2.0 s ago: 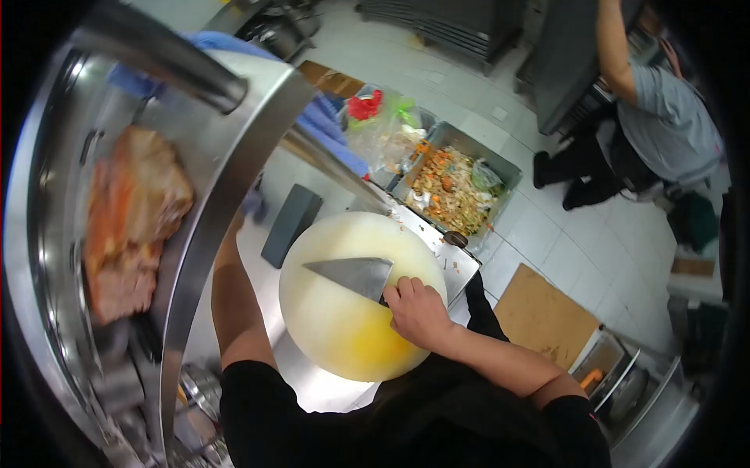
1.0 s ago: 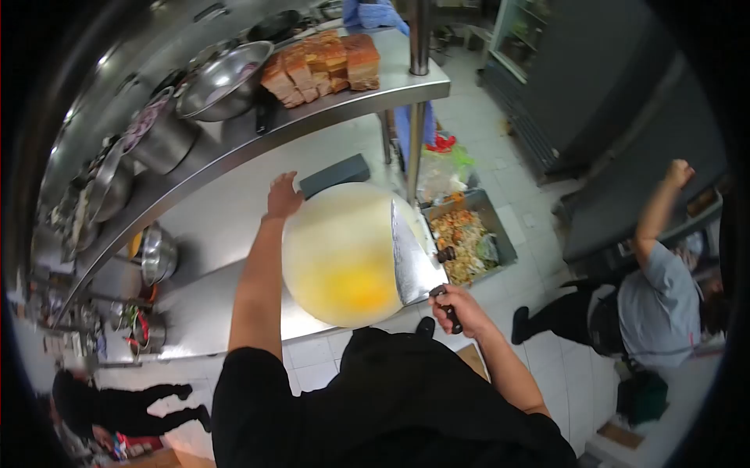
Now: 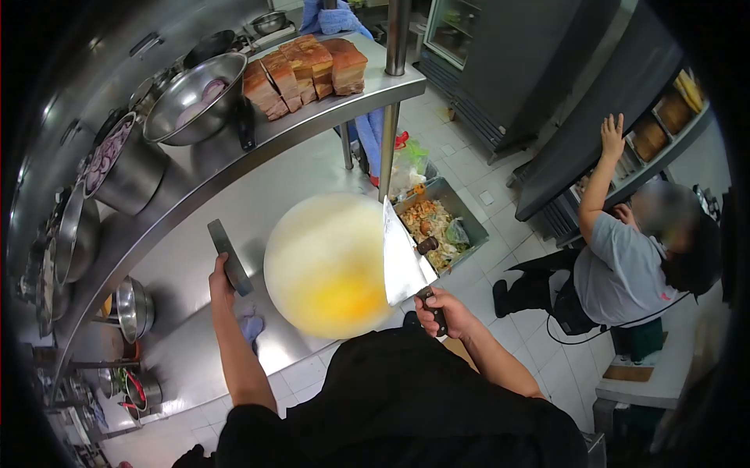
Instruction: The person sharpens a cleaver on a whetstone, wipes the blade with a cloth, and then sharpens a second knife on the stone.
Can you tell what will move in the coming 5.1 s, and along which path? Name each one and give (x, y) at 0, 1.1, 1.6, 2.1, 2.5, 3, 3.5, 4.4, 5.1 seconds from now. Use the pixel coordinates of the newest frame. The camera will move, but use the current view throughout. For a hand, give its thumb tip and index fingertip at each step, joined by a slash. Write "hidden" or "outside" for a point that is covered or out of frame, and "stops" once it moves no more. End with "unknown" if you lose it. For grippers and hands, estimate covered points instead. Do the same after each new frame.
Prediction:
pointed steel cleaver with dark handle: (401, 260) (297, 285) (276, 327) (384, 299) (374, 289) (376, 296) (370, 299) (378, 306) (353, 242)
dark gray rectangular whetstone: (230, 256) (339, 276) stops
small crumpled blue cloth: (250, 331) (248, 330) (228, 293) (236, 324) stops
left hand: (225, 249)/(235, 258) (237, 320)/(234, 318) (223, 303)/(212, 295) (402, 314)/(377, 279) (399, 318)/(370, 275) (398, 312)/(366, 269) unknown
right hand: (428, 296)/(421, 304) (329, 308)/(328, 305) (309, 341)/(323, 334) (411, 294)/(418, 307) (398, 292)/(412, 300) (394, 284)/(410, 291) (392, 283)/(393, 278) (395, 290)/(399, 291) (381, 256)/(392, 270)

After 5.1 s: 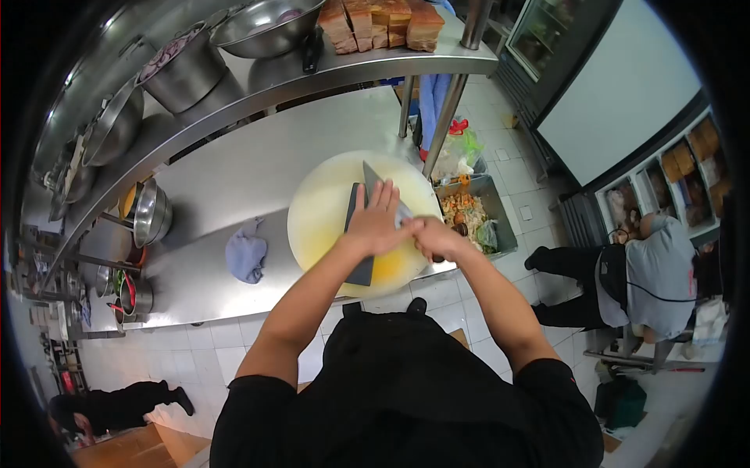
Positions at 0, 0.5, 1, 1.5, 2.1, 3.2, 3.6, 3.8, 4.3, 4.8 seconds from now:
pointed steel cleaver with dark handle: (386, 202) (388, 209) (400, 263) (393, 279) (380, 237) (382, 188) (393, 231) (388, 206) (394, 241) (395, 270)
left hand: (420, 237)/(393, 193) (420, 234)/(395, 192) (430, 300)/(411, 244) (420, 318)/(400, 264) (407, 271)/(382, 222) (414, 211)/(387, 173) (420, 271)/(400, 218) (421, 240)/(396, 193) (423, 279)/(405, 225) (424, 310)/(407, 253)
right hand: (408, 225)/(416, 243) (408, 226)/(414, 244) (431, 269)/(445, 285) (419, 270)/(427, 280) (401, 244)/(412, 243) (400, 200)/(410, 208) (417, 240)/(430, 252) (407, 222)/(416, 240) (417, 252)/(430, 269) (422, 275)/(436, 291)

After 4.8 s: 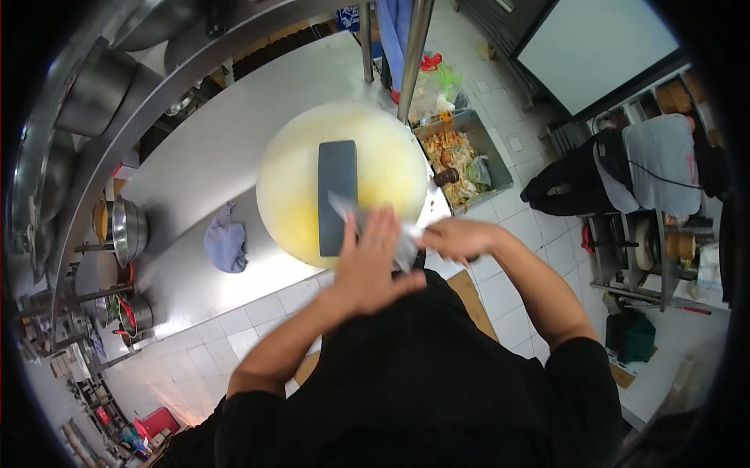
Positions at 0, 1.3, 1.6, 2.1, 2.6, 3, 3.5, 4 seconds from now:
pointed steel cleaver with dark handle: (382, 234) (347, 136) (382, 233) (390, 225) (382, 192) (394, 218) (362, 185) (362, 181)
left hand: (422, 276)/(393, 213) (388, 156)/(352, 120) (419, 276)/(391, 217) (427, 248)/(389, 199) (430, 212)/(385, 163) (440, 250)/(397, 198) (412, 208)/(366, 163) (401, 209)/(361, 160)
right hand: (413, 236)/(432, 249) (367, 148)/(380, 153) (410, 231)/(418, 224) (423, 224)/(429, 225) (413, 190)/(432, 202) (425, 214)/(448, 225) (392, 187)/(413, 196) (386, 184)/(405, 185)

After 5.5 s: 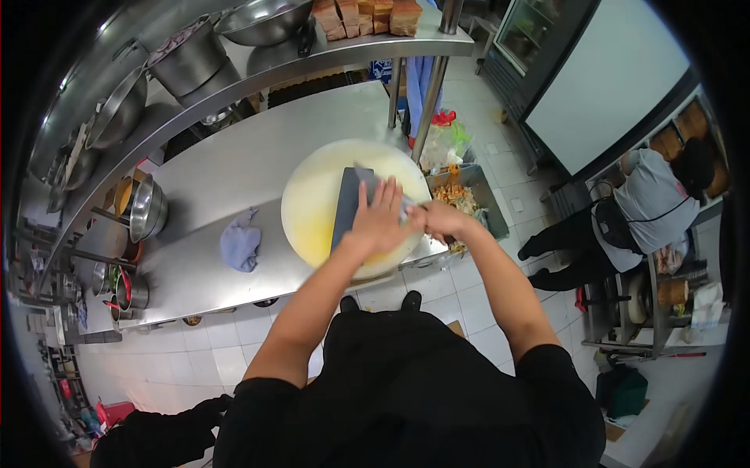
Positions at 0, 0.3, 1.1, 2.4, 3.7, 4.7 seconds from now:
pointed steel cleaver with dark handle: (384, 199) (393, 263) (382, 232) (370, 179) (396, 242) (373, 205)
left hand: (422, 219)/(394, 182) (427, 288)/(404, 238) (419, 262)/(394, 217) (403, 197)/(379, 167) (427, 279)/(406, 228) (412, 218)/(382, 181)
right hand: (406, 205)/(420, 226) (418, 250)/(434, 266) (406, 242)/(421, 255) (389, 189)/(401, 196) (422, 243)/(440, 256) (395, 205)/(412, 215)

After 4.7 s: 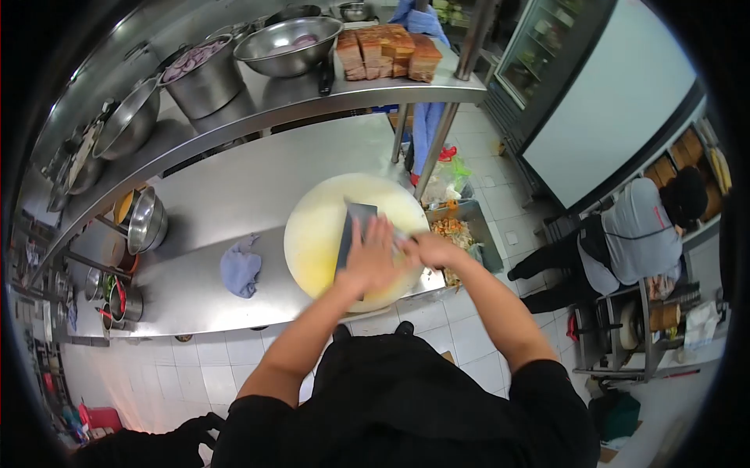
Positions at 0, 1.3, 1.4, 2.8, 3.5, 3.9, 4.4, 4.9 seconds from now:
pointed steel cleaver with dark handle: (376, 242) (375, 273) (382, 286) (395, 284) (377, 226) (368, 201) (366, 201) (366, 207)
left hand: (413, 257)/(385, 219) (407, 301)/(389, 255) (413, 319)/(395, 273) (431, 326)/(410, 274) (416, 249)/(392, 213) (401, 209)/(377, 183) (398, 209)/(374, 182) (400, 227)/(377, 195)
right hand: (398, 243)/(412, 252) (397, 274)/(407, 279) (405, 287)/(413, 288) (422, 286)/(443, 302) (395, 242)/(404, 256) (382, 210)/(391, 224) (379, 209)/(389, 223) (384, 219)/(394, 232)

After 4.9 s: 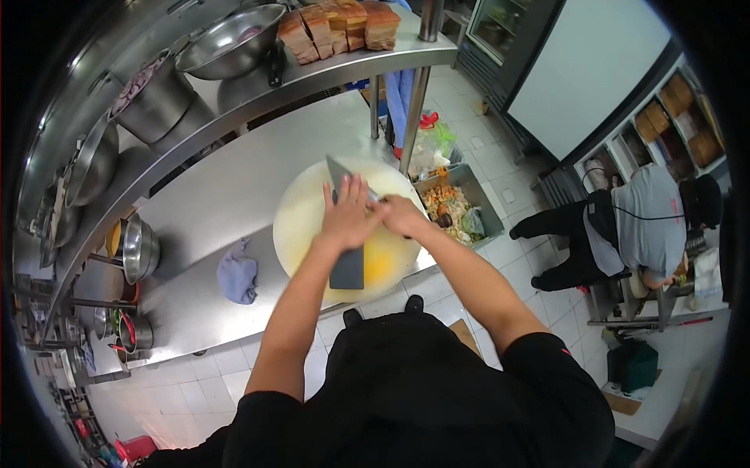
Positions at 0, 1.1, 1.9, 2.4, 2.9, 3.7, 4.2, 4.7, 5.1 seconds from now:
pointed steel cleaver with dark handle: (350, 192) (360, 207) (379, 228) (384, 224) (381, 218) (361, 226) (344, 199) (386, 271) (367, 242)
left hand: (389, 207)/(360, 177) (403, 227)/(373, 191) (420, 252)/(389, 209) (432, 251)/(399, 209) unknown
right hand: (371, 200)/(385, 211) (379, 222)/(395, 238) (404, 230)/(423, 243) (414, 229)/(430, 246) (410, 230)/(426, 244) (387, 233)/(402, 237) (377, 218)/(371, 195) (421, 316)/(408, 275) (399, 286)/(387, 245)

